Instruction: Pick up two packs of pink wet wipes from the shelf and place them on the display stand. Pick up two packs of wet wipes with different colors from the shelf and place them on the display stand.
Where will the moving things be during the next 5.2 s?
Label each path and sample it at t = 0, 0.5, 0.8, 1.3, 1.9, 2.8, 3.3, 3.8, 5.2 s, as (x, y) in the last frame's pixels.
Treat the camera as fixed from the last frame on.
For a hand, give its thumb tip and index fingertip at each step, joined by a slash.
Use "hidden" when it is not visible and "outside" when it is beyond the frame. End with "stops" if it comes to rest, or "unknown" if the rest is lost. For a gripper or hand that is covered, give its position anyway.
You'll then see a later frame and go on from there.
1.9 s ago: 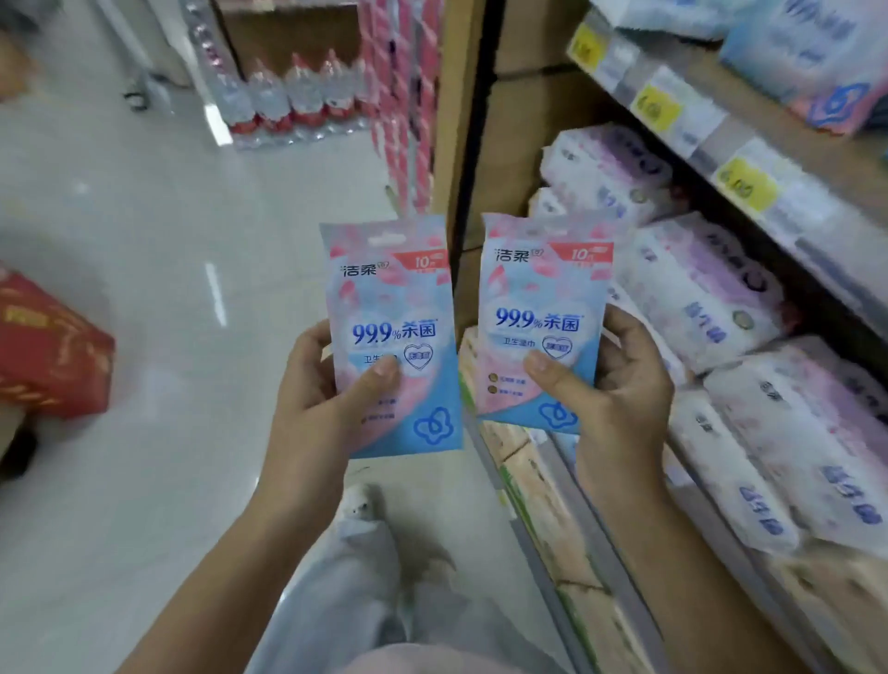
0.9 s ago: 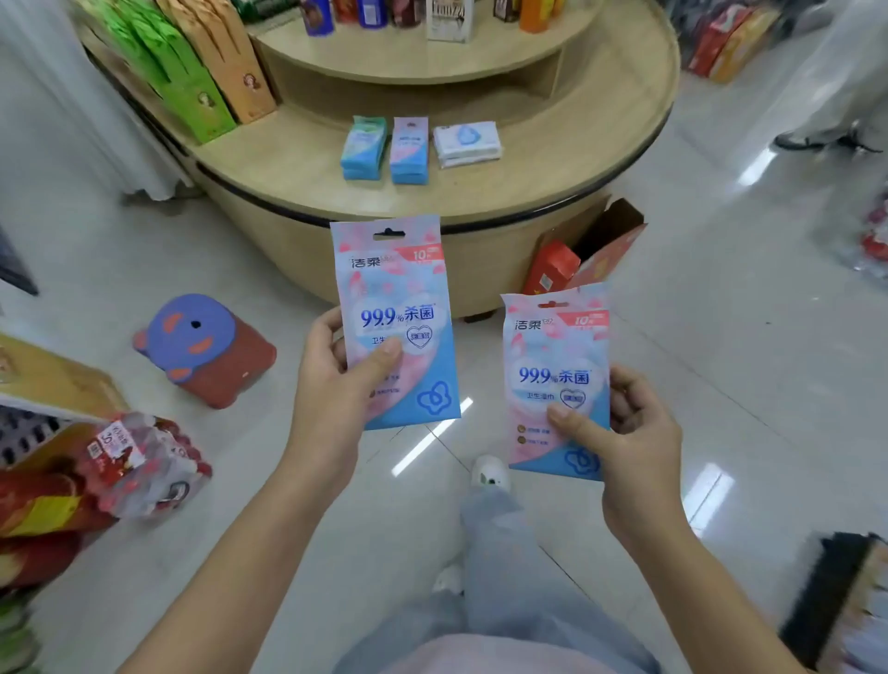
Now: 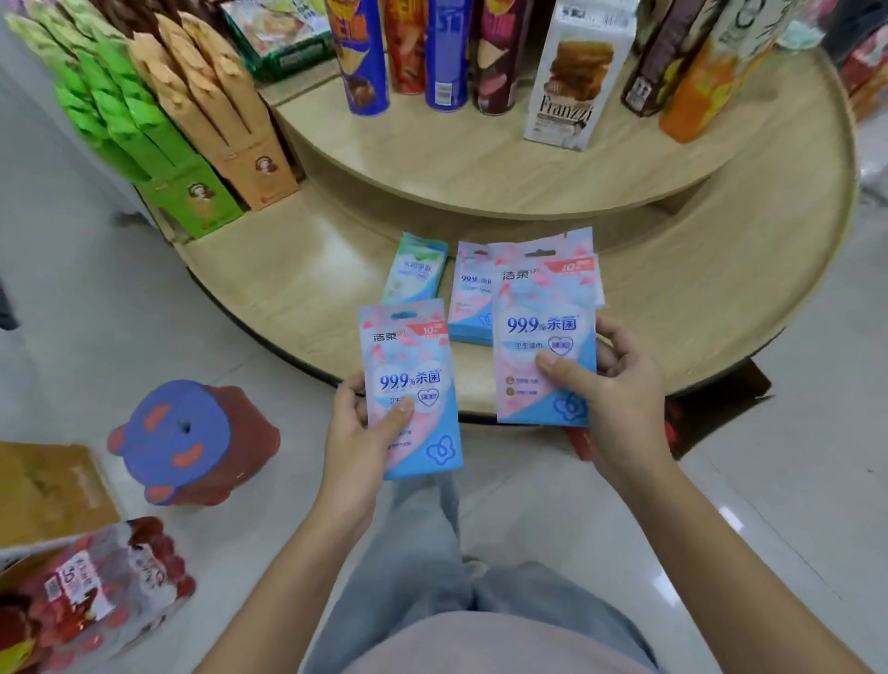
flat pink wet wipes pouch: (411, 388) (418, 260) (415, 266) (429, 255) (483, 262) (500, 261) hidden hidden hidden
flat pink wet wipes pouch: (545, 333) (486, 277) (481, 282) (482, 280) hidden hidden hidden hidden hidden
left hand: (408, 403)/(387, 378) (414, 281)/(398, 268) (410, 287)/(395, 279) (429, 277)/(413, 266) (480, 281)/(460, 270) (523, 357)/(551, 354) outside outside unknown
right hand: (540, 363)/(568, 327) (486, 284)/(504, 278) (478, 290)/(496, 287) (486, 280)/(508, 276) (495, 287)/(508, 278) (594, 413)/(598, 397) outside outside unknown

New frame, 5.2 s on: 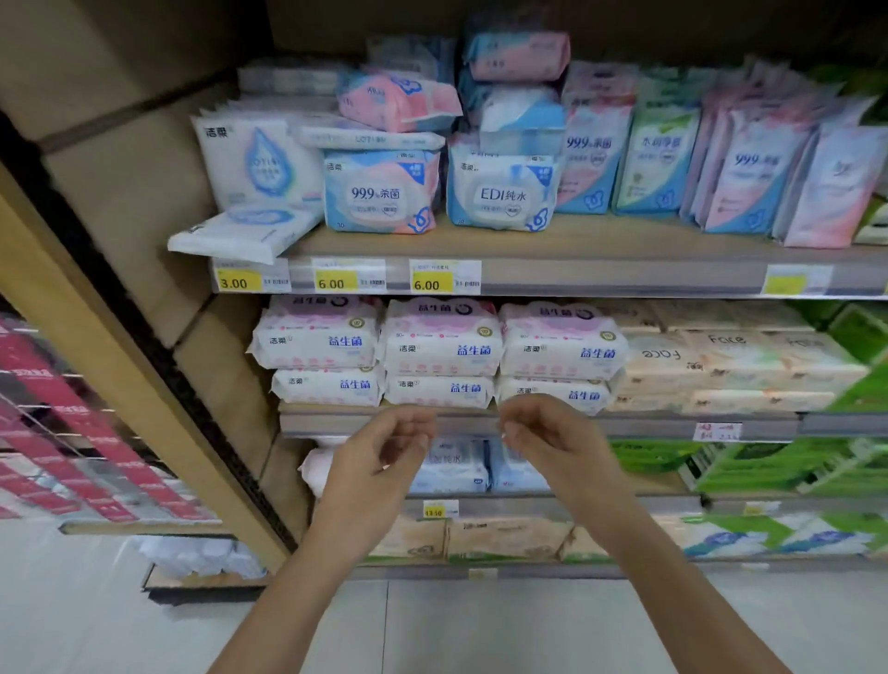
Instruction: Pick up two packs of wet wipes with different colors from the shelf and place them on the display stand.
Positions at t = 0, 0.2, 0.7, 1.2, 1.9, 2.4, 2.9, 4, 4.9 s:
pink and blue 99.9% wipes pack: (400, 101) (400, 101) (400, 101) (389, 98) (368, 52) (398, 149) (397, 164) (405, 170) outside
blue and white EDI wipes pack: (520, 111) (520, 111) (520, 111) (520, 111) (520, 111) (520, 111) (516, 112) (539, 159) (318, 459)
left hand: (420, 438)/(439, 417) (388, 323)/(401, 296) (315, 105)/(312, 70) (376, 96)/(364, 77) (360, 69)/(328, 32) (411, 213)/(366, 120) (417, 223)/(370, 135) (421, 223)/(374, 136) outside
right hand: (507, 427)/(498, 416) (474, 316)/(466, 299) (428, 133)/(439, 107) (386, 119)/(437, 87) (407, 120)/(432, 57) (470, 163)/(486, 96) (473, 129)/(555, 118) (573, 149)/(585, 151) (333, 469)/(311, 416)

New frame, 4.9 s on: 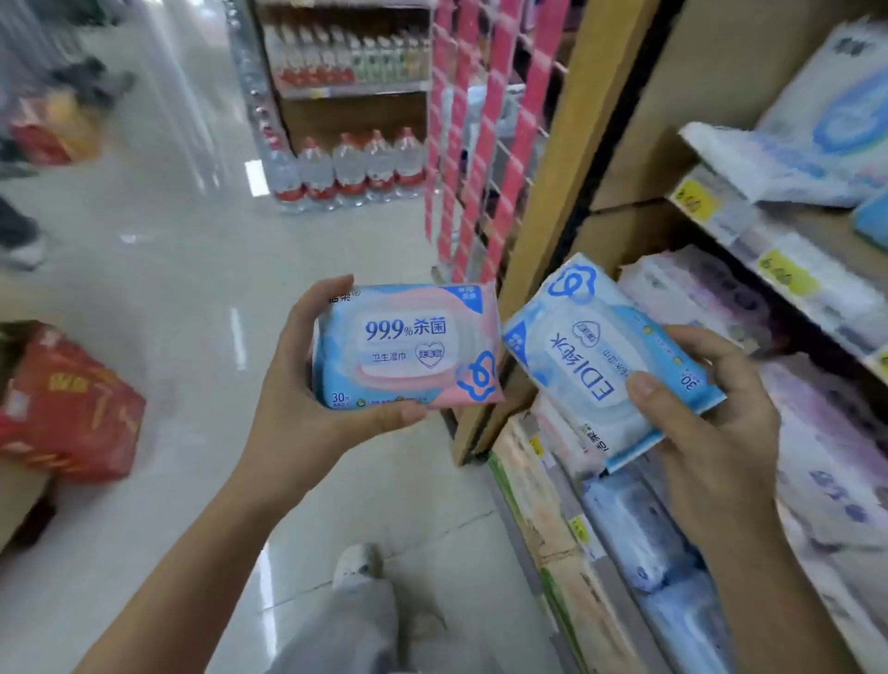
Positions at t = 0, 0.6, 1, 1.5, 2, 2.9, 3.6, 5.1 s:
pink and blue 99.9% wipes pack: (408, 346) outside hidden hidden hidden outside outside outside
blue and white EDI wipes pack: (608, 364) outside outside outside outside outside outside outside
right hand: (615, 380)/(635, 336) outside outside outside outside outside outside outside

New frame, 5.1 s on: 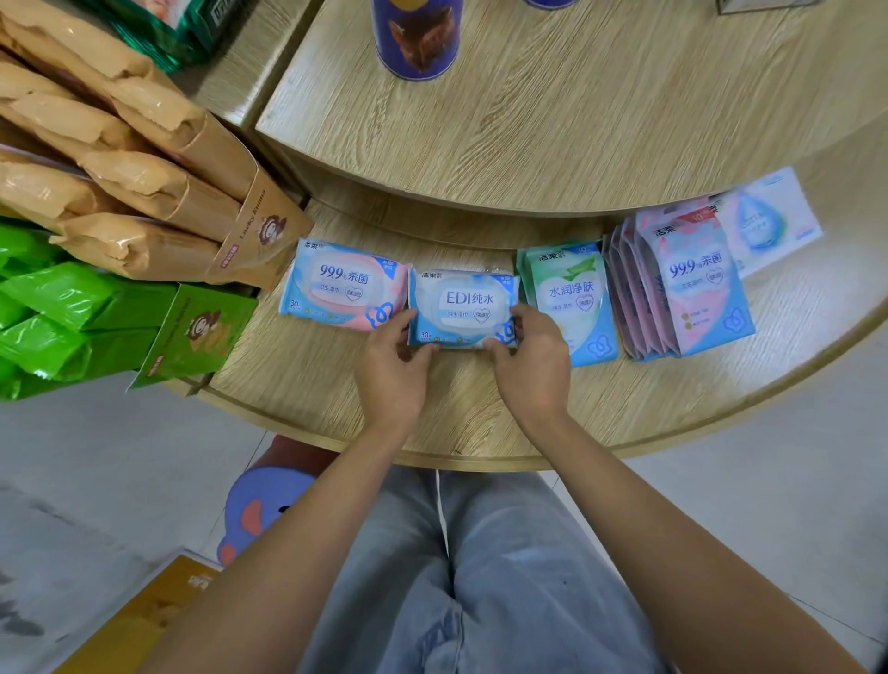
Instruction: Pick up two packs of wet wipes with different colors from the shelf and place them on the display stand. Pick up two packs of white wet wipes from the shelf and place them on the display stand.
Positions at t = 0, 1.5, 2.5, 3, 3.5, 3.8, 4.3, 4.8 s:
left hand: (434, 346)/(414, 310) outside outside outside unknown
right hand: (490, 339)/(516, 307) outside outside outside unknown

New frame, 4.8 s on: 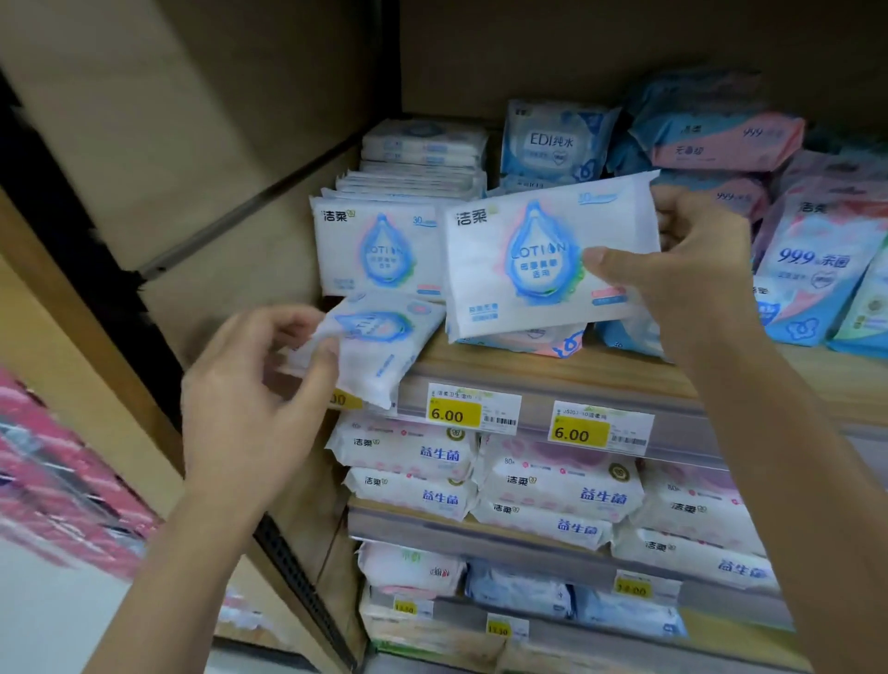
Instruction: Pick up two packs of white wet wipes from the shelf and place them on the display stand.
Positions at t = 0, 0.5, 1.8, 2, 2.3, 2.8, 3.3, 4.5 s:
white Lotion wipes pack: (549, 257) (549, 264) outside hidden hidden hidden hidden hidden
left hand: (332, 337)/(322, 317) (352, 344)/(355, 355) unknown
right hand: (579, 255)/(615, 207) (579, 257)/(644, 226) outside unknown

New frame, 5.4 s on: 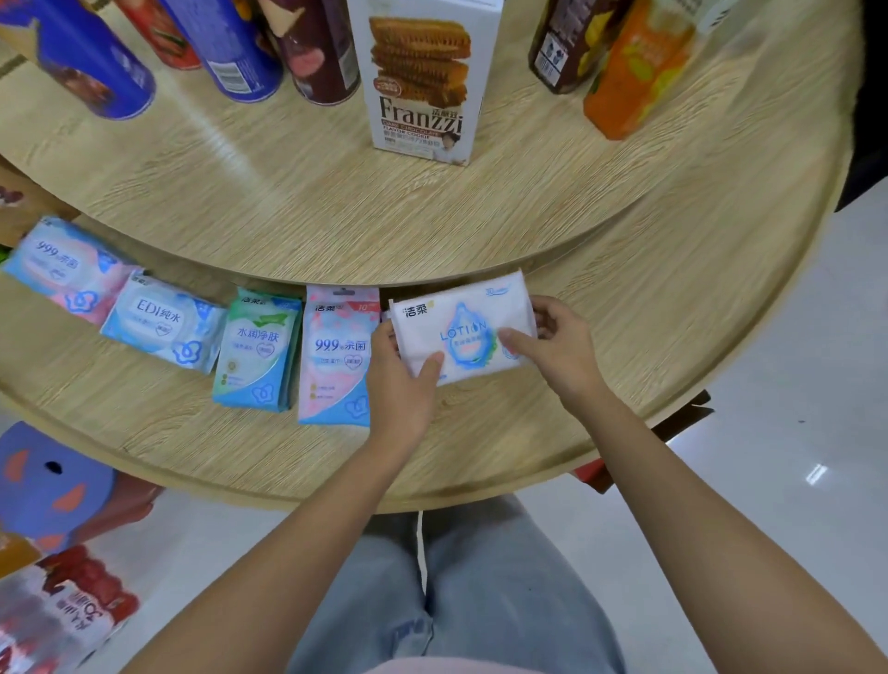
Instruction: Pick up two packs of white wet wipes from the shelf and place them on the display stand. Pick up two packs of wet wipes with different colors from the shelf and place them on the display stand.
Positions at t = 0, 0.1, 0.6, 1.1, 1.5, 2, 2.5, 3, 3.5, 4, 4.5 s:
left hand: (438, 354)/(401, 320) (440, 356)/(400, 318) (427, 355)/(411, 304) (487, 485)/(511, 496) outside outside outside outside unknown
right hand: (501, 334)/(515, 308) (494, 331)/(509, 306) (497, 335)/(523, 306) (619, 576)/(622, 561) outside outside outside outside unknown

